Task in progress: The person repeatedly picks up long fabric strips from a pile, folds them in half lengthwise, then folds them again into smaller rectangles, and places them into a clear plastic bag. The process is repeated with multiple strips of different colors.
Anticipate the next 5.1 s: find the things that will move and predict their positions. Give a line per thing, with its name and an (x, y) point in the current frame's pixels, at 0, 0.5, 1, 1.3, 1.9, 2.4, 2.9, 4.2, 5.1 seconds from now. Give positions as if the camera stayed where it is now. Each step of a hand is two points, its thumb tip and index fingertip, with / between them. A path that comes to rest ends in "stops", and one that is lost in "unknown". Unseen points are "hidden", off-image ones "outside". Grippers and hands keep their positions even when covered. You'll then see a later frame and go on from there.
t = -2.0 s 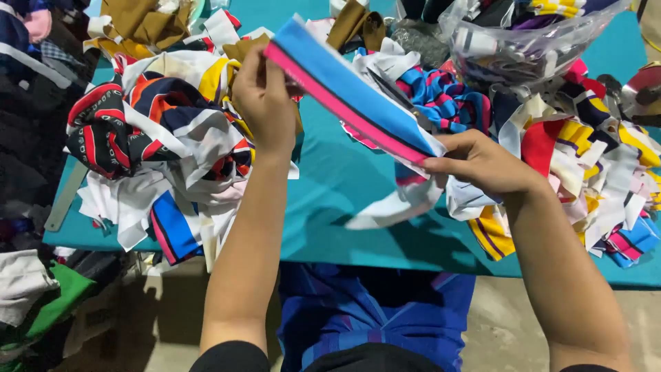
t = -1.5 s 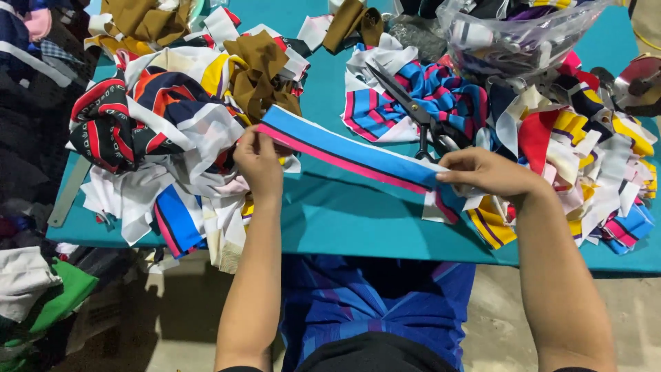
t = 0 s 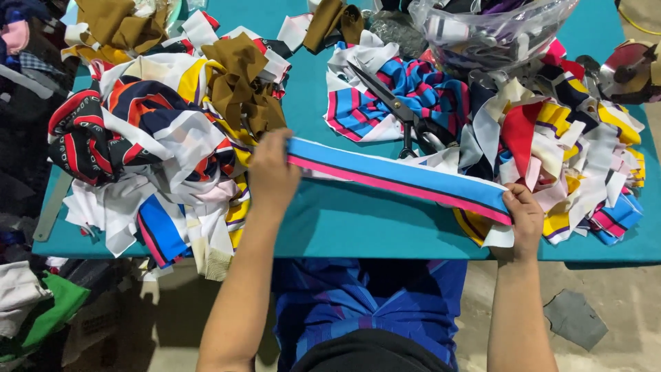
blue and pink striped fabric strip: (393, 176) (364, 161) (418, 158) (441, 132) (366, 177) (360, 173) (456, 131) (367, 177) (345, 175)
left hand: (288, 159)/(291, 133) (249, 134)/(251, 118) (340, 107)/(360, 108) (419, 87)/(451, 62) (259, 137)/(268, 105) (284, 137)/(298, 123) (427, 118)/(451, 84) (412, 246)/(422, 218) (356, 181)/(354, 152)
right hand: (507, 193)/(502, 189) (499, 188)/(494, 186) (514, 184)/(510, 183) (514, 186)/(516, 184) (485, 196)/(484, 176) (448, 205)/(452, 188) (516, 186)/(513, 183) (466, 182)/(466, 174) (394, 197)/(400, 174)

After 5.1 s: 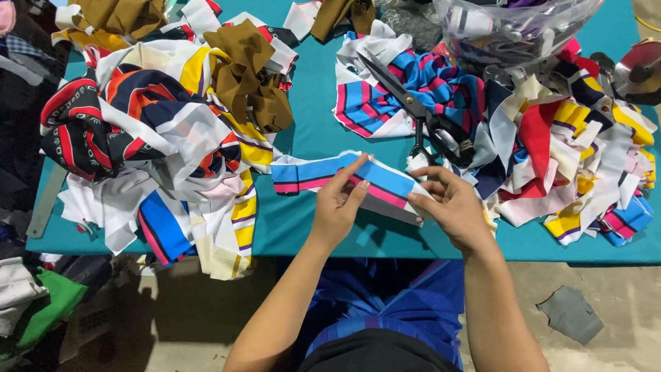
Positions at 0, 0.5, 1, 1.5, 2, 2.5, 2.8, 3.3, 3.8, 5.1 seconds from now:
blue and pink striped fabric strip: (356, 174) (346, 176) (348, 174) (348, 174) (348, 173) (350, 174) (382, 174) (408, 167) (414, 167) (421, 170)
left hand: (369, 182)/(367, 150) (366, 197)/(377, 171) (373, 194)/(378, 169) (373, 193)/(378, 173) (368, 198)/(380, 177) (369, 198)/(380, 175) (382, 193)/(358, 152) (349, 162)/(319, 136) (320, 144)/(315, 142) (305, 170)/(313, 150)
right hand: (407, 197)/(412, 173) (414, 202)/(422, 182) (429, 209)/(431, 194) (431, 191)/(431, 190) (422, 202)/(425, 195) (420, 204)/(424, 202) (467, 190)/(476, 171) (500, 181)/(506, 164) (520, 182)/(525, 165) (548, 170)/(562, 150)

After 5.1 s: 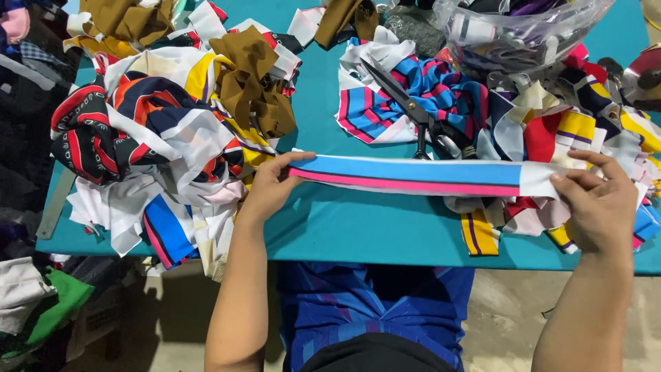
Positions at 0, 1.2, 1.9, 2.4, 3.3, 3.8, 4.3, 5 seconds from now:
blue and pink striped fabric strip: (423, 176) (429, 175) (397, 175) (354, 176) (357, 173) (369, 175) stops
left hand: (308, 174)/(315, 155) (391, 186)/(396, 172) (321, 165)/(318, 168) (318, 173)/(316, 167) (307, 173)/(304, 157) (314, 177)/(316, 160) (313, 173)/(315, 168) (321, 173)/(317, 174)
right hand: (553, 178)/(568, 157) (538, 161)/(547, 136) (336, 168)/(332, 146) (388, 175)/(386, 153) (404, 179)/(408, 181) (422, 177)/(429, 179) (422, 167)/(431, 168) (422, 172)/(426, 171)

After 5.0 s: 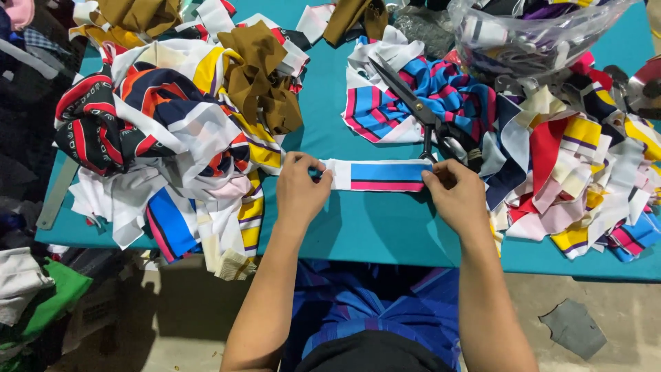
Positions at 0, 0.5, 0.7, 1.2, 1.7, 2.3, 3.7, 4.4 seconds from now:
blue and pink striped fabric strip: (376, 175) (371, 173) (368, 172) (368, 173) (361, 171) (352, 172) (351, 174) (378, 170)
left hand: (326, 171)/(321, 172) (319, 171)/(314, 161) (316, 171)/(311, 161) (315, 172)/(312, 159) (303, 167)/(302, 154) (297, 171)/(289, 154) (301, 175)/(293, 154) (327, 183)/(321, 163)
right hand: (427, 172)/(431, 171) (424, 169)/(426, 164) (422, 168)/(425, 165) (420, 171)/(423, 166) (419, 172)/(425, 168) (396, 188)/(388, 155) (402, 170)/(400, 163) (427, 155)/(427, 140)

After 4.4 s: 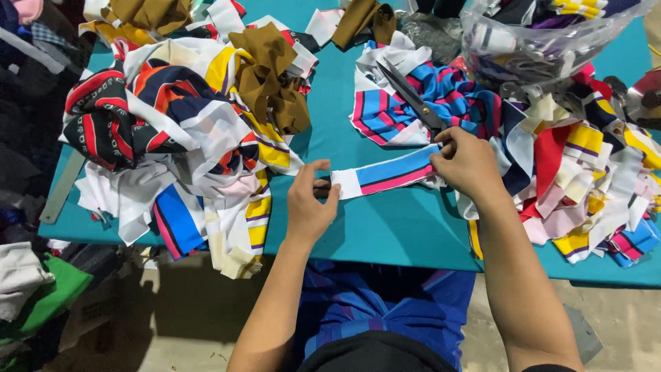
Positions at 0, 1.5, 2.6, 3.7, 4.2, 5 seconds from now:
blue and pink striped fabric strip: (386, 173) (357, 183) (359, 182) (362, 174) (367, 181) (394, 145)
left hand: (336, 185)/(330, 164) (354, 207)/(357, 172) (331, 188)/(344, 187) (336, 190)/(358, 179) (340, 187)/(351, 167) (392, 152)/(395, 145)
right hand: (434, 159)/(434, 144) (377, 186)/(366, 158) (382, 179)/(384, 175) (362, 183)/(362, 180) (375, 183)/(376, 175) (398, 154)/(396, 145)

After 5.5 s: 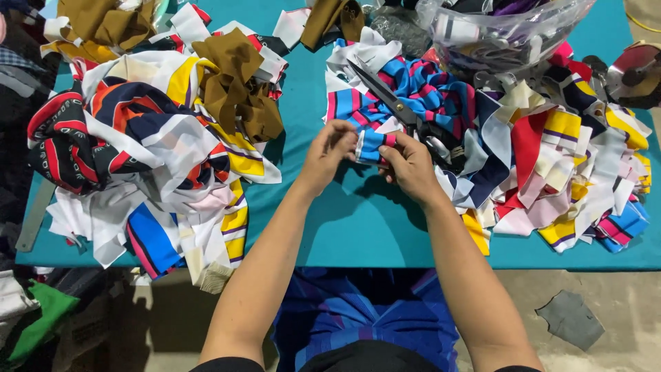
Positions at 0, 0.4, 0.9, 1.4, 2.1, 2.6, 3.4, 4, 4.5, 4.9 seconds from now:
left hand: (353, 132)/(356, 128) (361, 153)/(361, 141) (358, 153)/(357, 141) (364, 151)/(358, 142) (368, 148)/(368, 142) (371, 155)/(371, 141) (368, 149)/(367, 144) (366, 150)/(366, 149) (363, 148)/(374, 146) (363, 143)/(372, 152)
right hand: (381, 148)/(374, 147) (376, 152)/(366, 137) (381, 154)/(365, 140) (374, 163)/(363, 135) (374, 155)/(370, 141) (373, 153)/(372, 140) (383, 148)/(383, 134) unknown

